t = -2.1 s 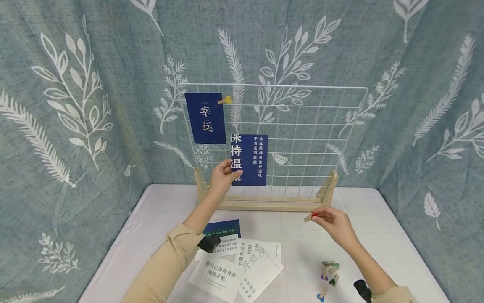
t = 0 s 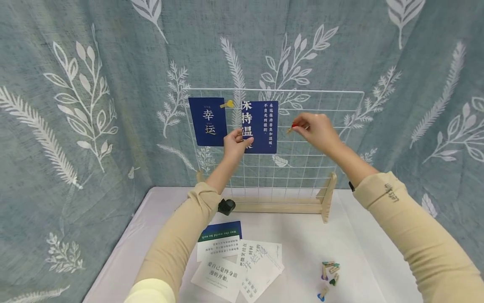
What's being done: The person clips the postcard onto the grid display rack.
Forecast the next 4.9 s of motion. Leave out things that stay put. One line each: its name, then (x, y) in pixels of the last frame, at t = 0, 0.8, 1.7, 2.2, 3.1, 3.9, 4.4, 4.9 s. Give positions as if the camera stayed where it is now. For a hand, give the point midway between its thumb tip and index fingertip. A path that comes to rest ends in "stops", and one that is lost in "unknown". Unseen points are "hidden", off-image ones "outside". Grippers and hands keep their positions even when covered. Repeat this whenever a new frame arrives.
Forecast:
wooden clip with red heart: (292, 129) (289, 108) (283, 103) stops
left hand: (241, 136) (241, 132) (244, 129) (244, 128) (239, 127) (236, 138) (236, 146) (236, 157)
right hand: (282, 127) (283, 107) (276, 103) (276, 104) (280, 103) (281, 114) (279, 126) (275, 140)

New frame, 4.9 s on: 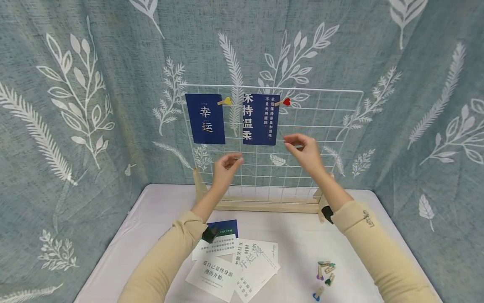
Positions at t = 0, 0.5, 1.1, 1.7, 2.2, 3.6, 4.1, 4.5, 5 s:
left hand: (233, 157) (240, 174) (236, 197) (221, 229) (205, 253) (198, 268) (205, 261) (202, 266) (204, 265)
right hand: (273, 142) (276, 156) (278, 178) (286, 207) (296, 226) (310, 238) (311, 240) (308, 241) (307, 241)

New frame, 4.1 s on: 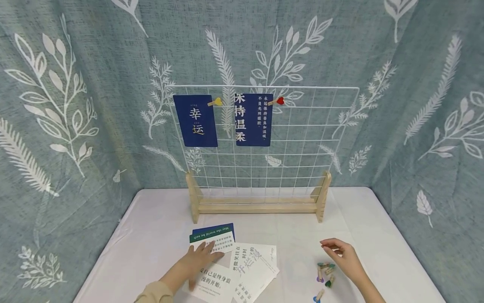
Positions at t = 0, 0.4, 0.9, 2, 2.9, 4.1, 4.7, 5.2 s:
white postcard reading 爱自己是终身浪漫的开始: (213, 282) (214, 284) (214, 287) (213, 288) (218, 284) (231, 262) (234, 238) (235, 250)
left hand: (202, 267) (199, 273) (200, 271) (198, 274) (204, 269) (218, 254) (221, 232) (222, 237)
right hand: (309, 241) (306, 243) (306, 242) (303, 250) (304, 252) (309, 260) (308, 262) (314, 268)

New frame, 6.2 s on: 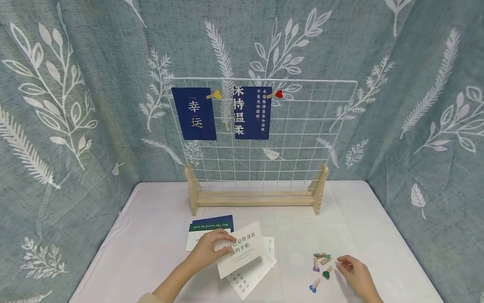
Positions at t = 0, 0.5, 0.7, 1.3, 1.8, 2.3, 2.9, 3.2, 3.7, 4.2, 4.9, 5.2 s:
white postcard reading 爱自己是终身浪漫的开始: (239, 250) (242, 229) (240, 223) (225, 211) (229, 215) (236, 209) (242, 201) (245, 195) (250, 191) (256, 186) (266, 182) (270, 180)
wooden clip with dark green heart: (327, 273) (327, 273) (327, 273) (330, 273) (330, 274) (330, 274) (330, 275) (330, 276) (332, 277) (340, 280) (339, 273) (339, 263)
left hand: (227, 243) (223, 228) (215, 221) (210, 219) (208, 220) (213, 215) (218, 208) (218, 202) (222, 196) (226, 191) (235, 185) (238, 182)
right hand: (325, 259) (318, 260) (318, 261) (319, 262) (321, 262) (321, 264) (321, 266) (320, 265) (322, 267) (325, 267) (326, 259) (323, 247)

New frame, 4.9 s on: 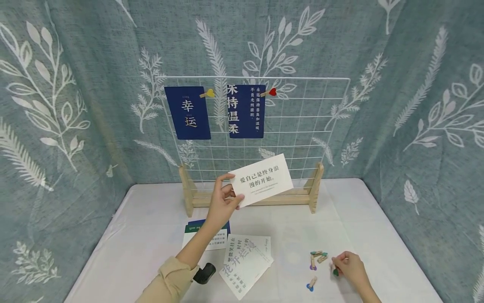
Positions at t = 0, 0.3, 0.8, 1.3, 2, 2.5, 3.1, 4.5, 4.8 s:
white postcard reading 爱自己是终身浪漫的开始: (262, 181) (265, 179) (273, 182) (276, 175) (270, 162) (277, 156) (292, 147) (302, 122) (303, 117)
wooden clip with dark green heart: (336, 270) (336, 261) (327, 240) (326, 222) (319, 207) (330, 214) (315, 209) (339, 124) (340, 106)
left hand: (230, 185) (233, 182) (241, 182) (244, 177) (245, 173) (252, 167) (259, 155) (268, 128) (268, 124)
right hand: (323, 257) (320, 245) (317, 228) (311, 208) (305, 205) (307, 210) (301, 207) (332, 123) (332, 104)

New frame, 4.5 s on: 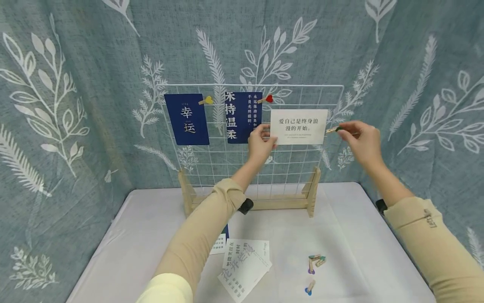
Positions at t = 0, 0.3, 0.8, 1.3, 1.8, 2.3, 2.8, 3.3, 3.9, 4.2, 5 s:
wooden clip with dark green heart: (334, 130) (335, 111) (335, 101) (332, 97) (326, 97) stops
left hand: (266, 133) (266, 129) (266, 128) (267, 126) (268, 125) (268, 125) (266, 130) (264, 129) (263, 129) (262, 128) (256, 132)
right hand: (327, 129) (326, 110) (328, 99) (324, 95) (317, 95) (315, 99) (314, 99) (316, 99) (319, 98) (320, 98) (319, 109)

